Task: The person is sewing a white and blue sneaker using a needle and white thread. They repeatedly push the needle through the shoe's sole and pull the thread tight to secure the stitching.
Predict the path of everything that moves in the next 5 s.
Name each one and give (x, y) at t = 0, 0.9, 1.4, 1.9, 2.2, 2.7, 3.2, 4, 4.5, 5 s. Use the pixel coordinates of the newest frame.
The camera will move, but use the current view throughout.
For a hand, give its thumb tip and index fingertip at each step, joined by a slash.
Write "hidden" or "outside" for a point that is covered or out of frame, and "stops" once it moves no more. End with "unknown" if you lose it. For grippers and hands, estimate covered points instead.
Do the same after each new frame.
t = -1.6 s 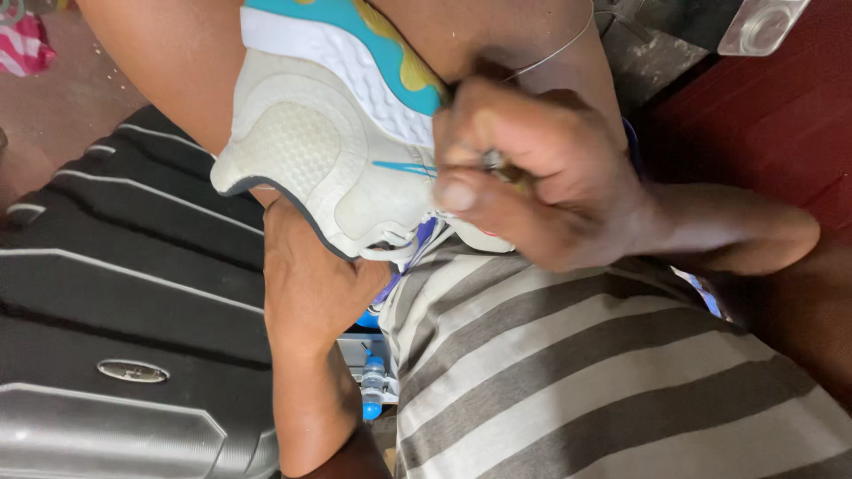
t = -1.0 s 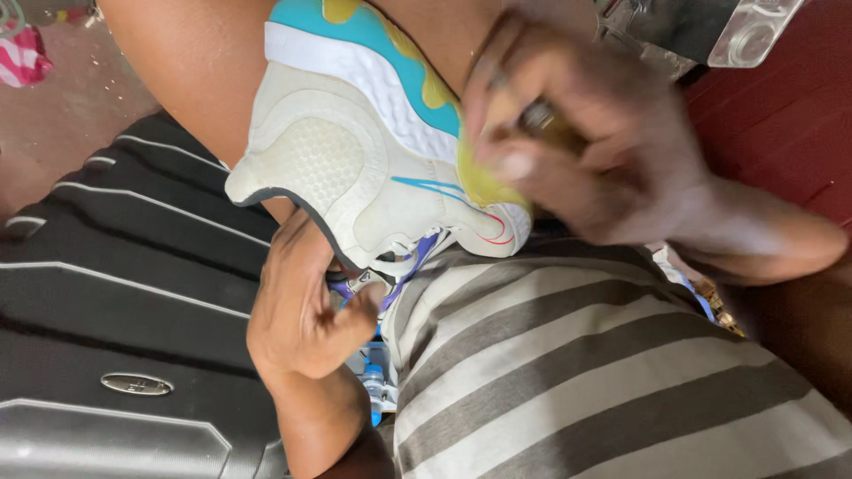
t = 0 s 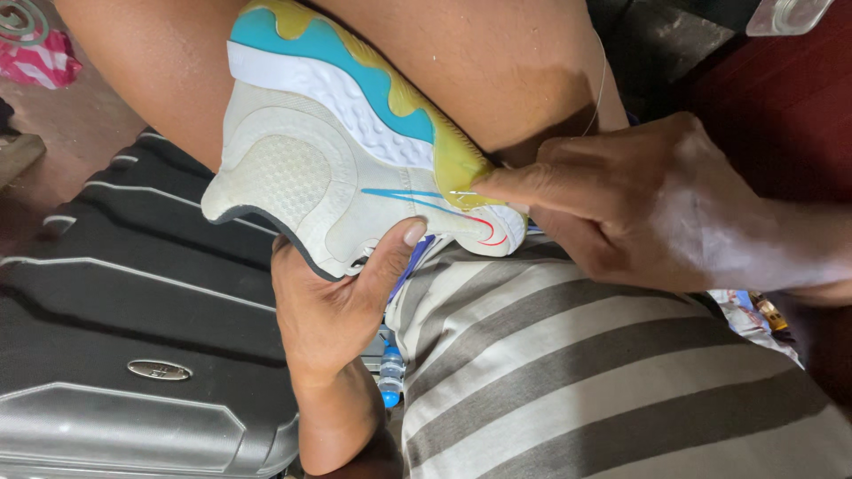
white and blue sneaker: (353, 156) (358, 159) (359, 152) (353, 161) (345, 165) (348, 163) (354, 162) (326, 177) (357, 163) (357, 169)
sewing awl with yellow handle: (486, 194) (473, 189) (502, 179) (502, 186) (453, 199) (436, 198) (485, 180) (539, 146) (540, 157) (530, 161)
white thread: (600, 80) (205, 286) (231, 219) (225, 231) (285, 224) (378, 212) (462, 202) (490, 178) (496, 183) (505, 182)
left hand: (416, 227)/(403, 210) (169, 285)/(171, 281) (336, 229)/(319, 227) (296, 226)/(309, 229) (357, 239)/(364, 211) (364, 241)/(355, 193) (368, 239)/(376, 209) (301, 304)/(283, 296) (503, 235)/(496, 211) (492, 240)/(475, 212)
right hand: (527, 201)/(485, 176) (467, 209)/(482, 189) (472, 199)/(488, 185) (472, 200)/(482, 188) (462, 213)/(478, 197) (438, 217)/(460, 170) (476, 208)/(543, 169) (530, 164)/(611, 129) (522, 215)/(563, 162) (521, 184)/(502, 160)

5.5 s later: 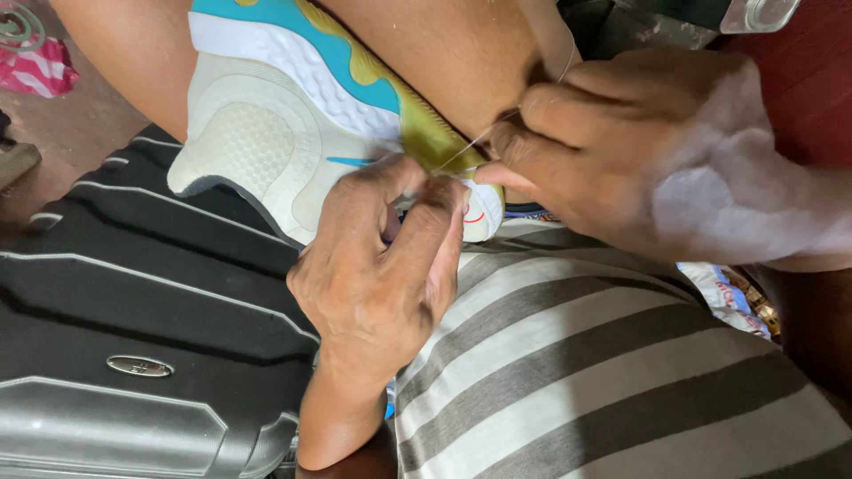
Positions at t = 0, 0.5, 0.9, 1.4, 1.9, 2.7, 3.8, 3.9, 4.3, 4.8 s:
white and blue sneaker: (314, 136) (317, 134) (308, 127) (316, 132) (327, 134) (310, 140) (303, 151) (298, 153) (308, 163) (326, 147)
sewing awl with yellow handle: (485, 134) (471, 163) (479, 203) (496, 205) (481, 191) (538, 164) (521, 156) (492, 185) (508, 163) (469, 175)
white thread: (459, 156) (429, 184) (430, 212) (436, 199) (433, 186) (423, 201) (495, 127) (486, 145) (487, 139) (247, 206)
left hand: (467, 199)/(455, 177) (389, 237)/(377, 232) (420, 232)/(400, 220) (427, 213)/(408, 211) (410, 202)/(402, 210) (384, 230)/(366, 161) (487, 217)/(344, 124) (479, 226)/(357, 139) (248, 261)/(173, 227) (173, 237)/(159, 303)
right hand: (522, 185)/(491, 133) (432, 235)/(428, 137) (441, 241)/(430, 196) (444, 207)/(443, 196) (436, 175)/(461, 166) (500, 214)/(491, 161) (542, 141)/(521, 108) (528, 164)/(499, 140) (493, 200)/(454, 109) (411, 206)/(409, 133)

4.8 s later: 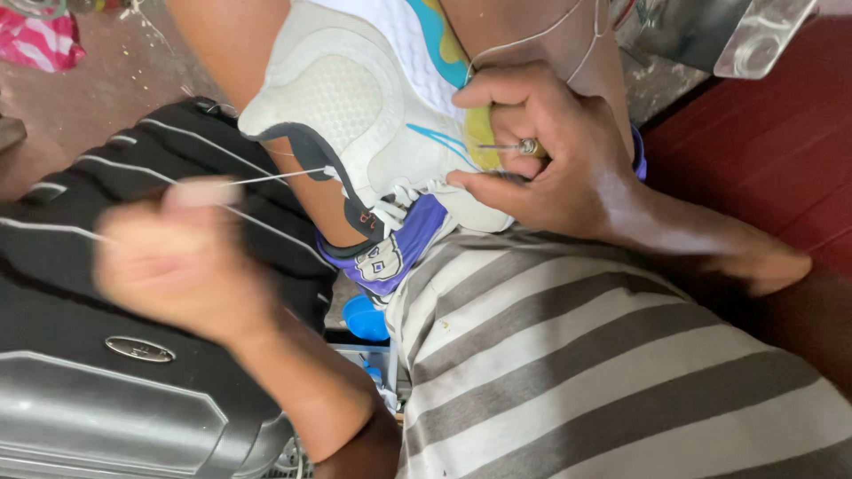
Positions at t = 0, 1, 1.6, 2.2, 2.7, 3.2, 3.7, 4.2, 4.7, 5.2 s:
sewing awl with yellow handle: (527, 146) (520, 116) (651, 71) (513, 112) (586, 115) (522, 135) (520, 133) (517, 131) (547, 131) (551, 134)
white thread: (280, 176) (569, 9) (552, 148) (516, 25) (600, 58) (600, 58) (600, 58) (295, 193) (282, 173) (335, 179)
left hand: (221, 187)/(192, 259) (382, 177)/(368, 145) (382, 203)/(384, 166) (393, 207)/(395, 156) (448, 163)/(440, 150) (448, 168)/(434, 147) (452, 166)/(439, 151) (269, 207)/(266, 204) (383, 204)/(363, 188) (297, 176)/(326, 169)
right hand: (460, 178)/(479, 98) (515, 199)/(524, 63) (587, 117)/(603, 115) (466, 105)/(493, 112) (582, 103)/(562, 91) (556, 144)/(528, 122) (558, 154)/(512, 112) (505, 153)/(519, 135) (509, 148)/(510, 125) (508, 149)/(511, 135)

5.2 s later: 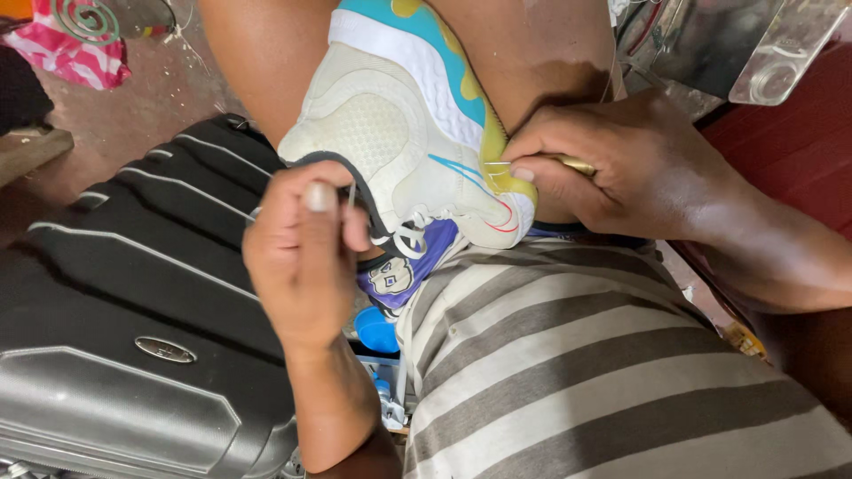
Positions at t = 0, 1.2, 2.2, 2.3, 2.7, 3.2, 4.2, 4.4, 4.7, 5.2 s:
white and blue sneaker: (415, 130) (400, 129) (439, 112) (443, 110) (452, 111) (455, 112) (442, 109) (441, 107) (446, 102) (448, 105)
sewing awl with yellow handle: (556, 161) (496, 147) (610, 150) (613, 149) (601, 130) (565, 140) (609, 154) (592, 166) (604, 154) (605, 156)
white thread: (351, 194) (484, 165) (520, 164) (519, 160) (540, 154) (518, 156) (496, 191) (515, 182) (501, 183) (506, 174)
left hand: (317, 193)/(344, 187) (411, 196)/(408, 165) (457, 257)/(478, 206) (541, 198)/(550, 173) (549, 175)/(556, 152) (546, 179)/(552, 169) (517, 177)/(501, 181) (526, 179)/(509, 179) (522, 174)/(509, 172) (524, 160)/(519, 160)
right hand: (515, 174)/(518, 160) (501, 169)/(541, 135) (566, 172)/(628, 135) (570, 177)/(626, 137) (570, 160)/(595, 130) (606, 169)/(616, 140) (558, 154)/(560, 146) (531, 198)/(539, 159) (548, 171)/(549, 163) (541, 164)/(551, 153)

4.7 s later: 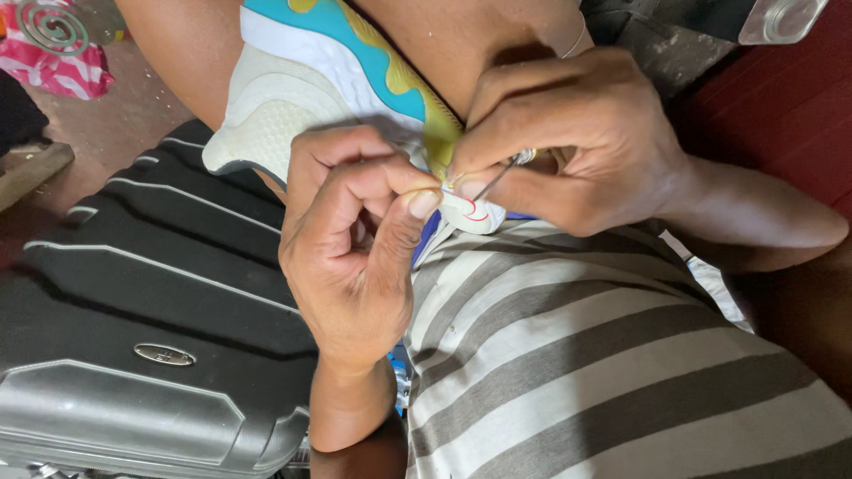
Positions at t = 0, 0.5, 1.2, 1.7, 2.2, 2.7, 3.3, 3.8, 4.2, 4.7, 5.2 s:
white and blue sneaker: (343, 117) (346, 120) (347, 124) (340, 123) (347, 124) (347, 130) (342, 134) (334, 131) (339, 126) (345, 133) (334, 131)
sewing awl with yellow handle: (522, 157) (523, 159) (592, 142) (468, 179) (498, 167) (530, 154) (485, 167) (484, 161) (483, 161) (528, 151) (491, 157)
white thread: (449, 184) (454, 173) (492, 166) (432, 194) (483, 97) (462, 125) (452, 151) (182, 221) (235, 175) (475, 139) (456, 161)
left hand: (432, 187)/(422, 185) (435, 171)/(428, 172) (428, 226)/(404, 163) (506, 200)/(398, 97) (511, 198)/(401, 101) (339, 232)/(322, 194) (322, 215)/(308, 222) (20, 234)/(71, 290) (234, 221)/(222, 232) (347, 232)/(327, 209) (343, 196)/(314, 188)
right hand: (468, 178)/(463, 171) (460, 171)/(462, 161) (539, 180)/(546, 153) (453, 189)/(459, 162) (556, 141)/(526, 109) (528, 168)/(492, 114) (427, 211)/(420, 100) (427, 196)/(425, 101) (439, 209)/(435, 72) (474, 234)/(449, 79) (485, 192)/(514, 157)

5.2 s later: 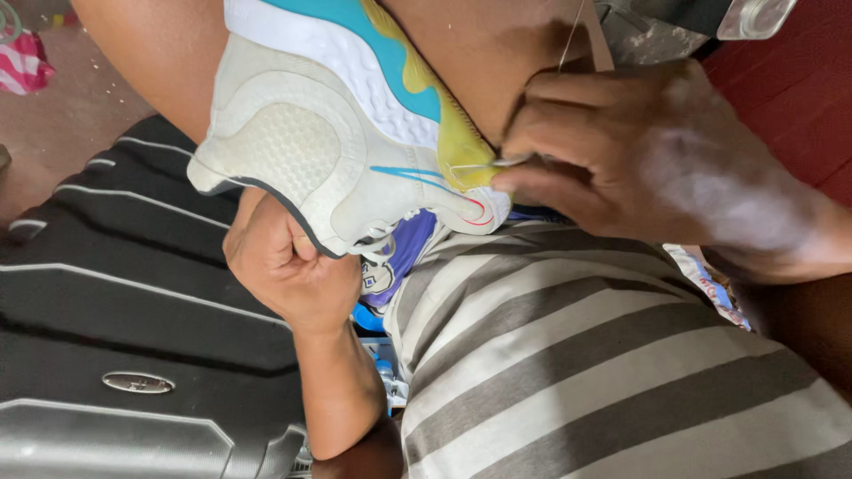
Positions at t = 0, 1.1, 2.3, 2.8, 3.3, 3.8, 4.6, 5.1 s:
white and blue sneaker: (346, 136) (345, 140) (371, 131) (361, 134) (366, 129) (368, 128) (366, 127) (358, 124)
sewing awl with yellow handle: (513, 161) (445, 76) (521, 151) (537, 120) (502, 149) (483, 144) (467, 140) hidden
white thread: (473, 165) outside (502, 72) (489, 69) (509, 46) stops
left hand: (355, 203)/(324, 196) (386, 216)/(364, 194) (418, 195)/(407, 180) (408, 194)/(396, 178) (408, 197)/(399, 179) (408, 194)/(399, 176) (419, 182)/(406, 168) (413, 175)/(403, 161)
right hand: (507, 198)/(536, 161) (385, 72)/(417, 88) (472, 166)/(499, 161) (502, 162)/(501, 111) (525, 153)/(493, 132) (532, 154)/(493, 128) (525, 150)/(494, 130) (460, 135)/(480, 118)

